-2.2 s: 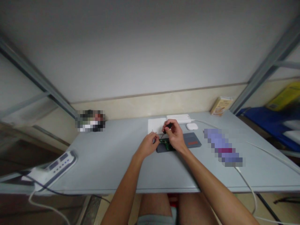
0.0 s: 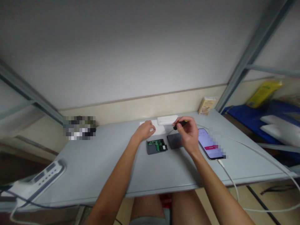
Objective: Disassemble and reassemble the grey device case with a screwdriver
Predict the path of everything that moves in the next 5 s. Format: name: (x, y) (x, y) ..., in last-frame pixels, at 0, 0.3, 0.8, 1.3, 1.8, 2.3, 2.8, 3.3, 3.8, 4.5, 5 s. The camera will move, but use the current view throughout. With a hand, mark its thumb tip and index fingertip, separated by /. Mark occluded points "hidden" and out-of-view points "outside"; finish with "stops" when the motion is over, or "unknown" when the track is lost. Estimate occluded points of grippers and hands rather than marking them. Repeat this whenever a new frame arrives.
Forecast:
black and yellow screwdriver: (177, 127) (180, 131) (168, 143) (175, 145) (174, 162) (183, 141) (187, 136) (183, 139) (188, 146) (182, 152) (185, 147)
green circuit board: (159, 146) (159, 146) (159, 143) (166, 140) (163, 157) (163, 158) (163, 158) (163, 158) (164, 158) (165, 159) (167, 156)
plain grey case half: (157, 147) (157, 147) (153, 147) (150, 146) (145, 150) (145, 151) (143, 150) stops
left hand: (154, 130)/(155, 131) (154, 138)/(155, 134) (150, 154)/(148, 138) (145, 154)/(143, 137) (139, 156)/(137, 141) (139, 156)/(136, 141) (136, 155)/(135, 141) (136, 154)/(137, 142) (170, 169)/(165, 152) (171, 169)/(165, 152) (167, 155)/(166, 151)
right hand: (177, 124)/(180, 122) (173, 133)/(170, 129) (164, 149)/(159, 138) (168, 147)/(166, 138) (165, 163)/(161, 152) (179, 146)/(172, 135) (178, 140)/(175, 133) (176, 139)/(173, 135) (196, 141)/(196, 141) (190, 148)/(191, 149) (196, 139)/(195, 141)

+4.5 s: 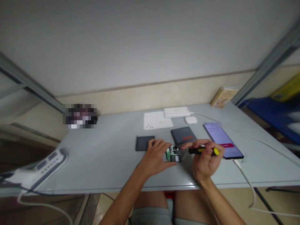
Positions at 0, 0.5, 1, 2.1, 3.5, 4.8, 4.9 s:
black and yellow screwdriver: (196, 151) (199, 145) (203, 144) (178, 158) (181, 146) stops
green circuit board: (172, 153) (174, 151) (172, 150) (166, 154) stops
plain grey case half: (145, 143) (145, 143) (145, 143) (149, 138) (157, 139) stops
left hand: (178, 165)/(172, 147) (175, 150)/(174, 146) (168, 124)/(167, 125) (148, 146)/(150, 139) (151, 142)/(154, 137) (158, 148)/(160, 143) (155, 143)/(157, 140)
right hand: (208, 148)/(207, 148) (216, 137)/(212, 138) (211, 137)/(217, 140) (173, 162)/(167, 153) (179, 144)/(177, 136) (180, 145)/(175, 136) (180, 145)/(174, 136)

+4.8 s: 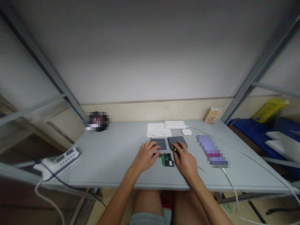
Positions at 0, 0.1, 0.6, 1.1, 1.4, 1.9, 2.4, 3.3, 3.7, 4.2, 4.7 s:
black and yellow screwdriver: (178, 153) (178, 153) (178, 153) (178, 153) (178, 153) (175, 161) (172, 159) stops
left hand: (159, 152)/(161, 149) (156, 148)/(158, 146) (151, 146)/(154, 147) (151, 146)/(154, 143) (150, 146)/(153, 141) (150, 146)/(152, 140) (150, 146)/(152, 140) (150, 146)/(153, 141) stops
right hand: (177, 152)/(173, 144) (177, 152)/(173, 144) (177, 152)/(173, 145) (177, 152)/(173, 145) (176, 152)/(173, 146) (171, 160)/(167, 156) (165, 166)/(165, 156) stops

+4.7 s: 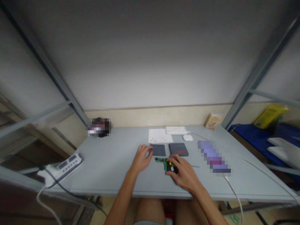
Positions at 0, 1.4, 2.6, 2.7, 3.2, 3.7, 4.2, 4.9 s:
black and yellow screwdriver: (173, 164) (175, 167) (166, 159) (166, 158) (179, 137) (176, 137) (179, 138) (176, 140)
green circuit board: (167, 164) (167, 164) (160, 152) (160, 152) (161, 154) (164, 152) stops
left hand: (152, 151)/(154, 148) (151, 153)/(153, 149) (150, 153)/(153, 147) (150, 154)/(152, 147) (162, 161)/(162, 146) (168, 159)/(167, 149) (168, 160)/(167, 148) (161, 145)/(162, 146)
right hand: (167, 171)/(167, 161) (168, 172)/(166, 161) (160, 158)/(161, 153) (160, 158)/(161, 153) (187, 129)/(180, 133) (178, 132)/(176, 136) (185, 131)/(181, 136) (184, 131)/(178, 137)

